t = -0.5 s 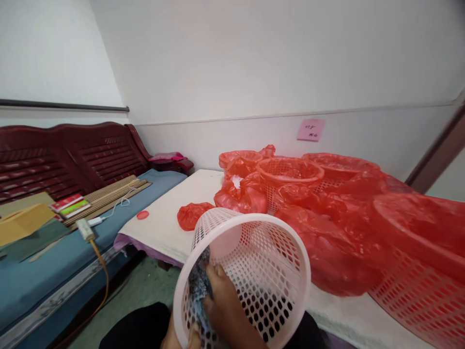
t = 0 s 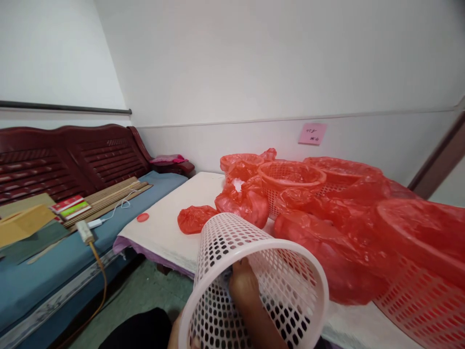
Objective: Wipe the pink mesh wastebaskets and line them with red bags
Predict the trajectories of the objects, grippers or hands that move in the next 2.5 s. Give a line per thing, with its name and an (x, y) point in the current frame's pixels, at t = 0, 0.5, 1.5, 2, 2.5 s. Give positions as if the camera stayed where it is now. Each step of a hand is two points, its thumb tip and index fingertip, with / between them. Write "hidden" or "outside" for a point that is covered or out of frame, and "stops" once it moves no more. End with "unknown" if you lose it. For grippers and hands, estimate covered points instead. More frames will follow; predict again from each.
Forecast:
pale pink mesh wastebasket: hidden (245, 284) (256, 281) (253, 282) (251, 284)
blue-gray cleaning cloth: (226, 274) (228, 276) (213, 292) (208, 293) hidden
right hand: (235, 273)/(230, 254) (248, 289)/(236, 281) (225, 324)/(212, 300) (220, 310)/(210, 299) unknown

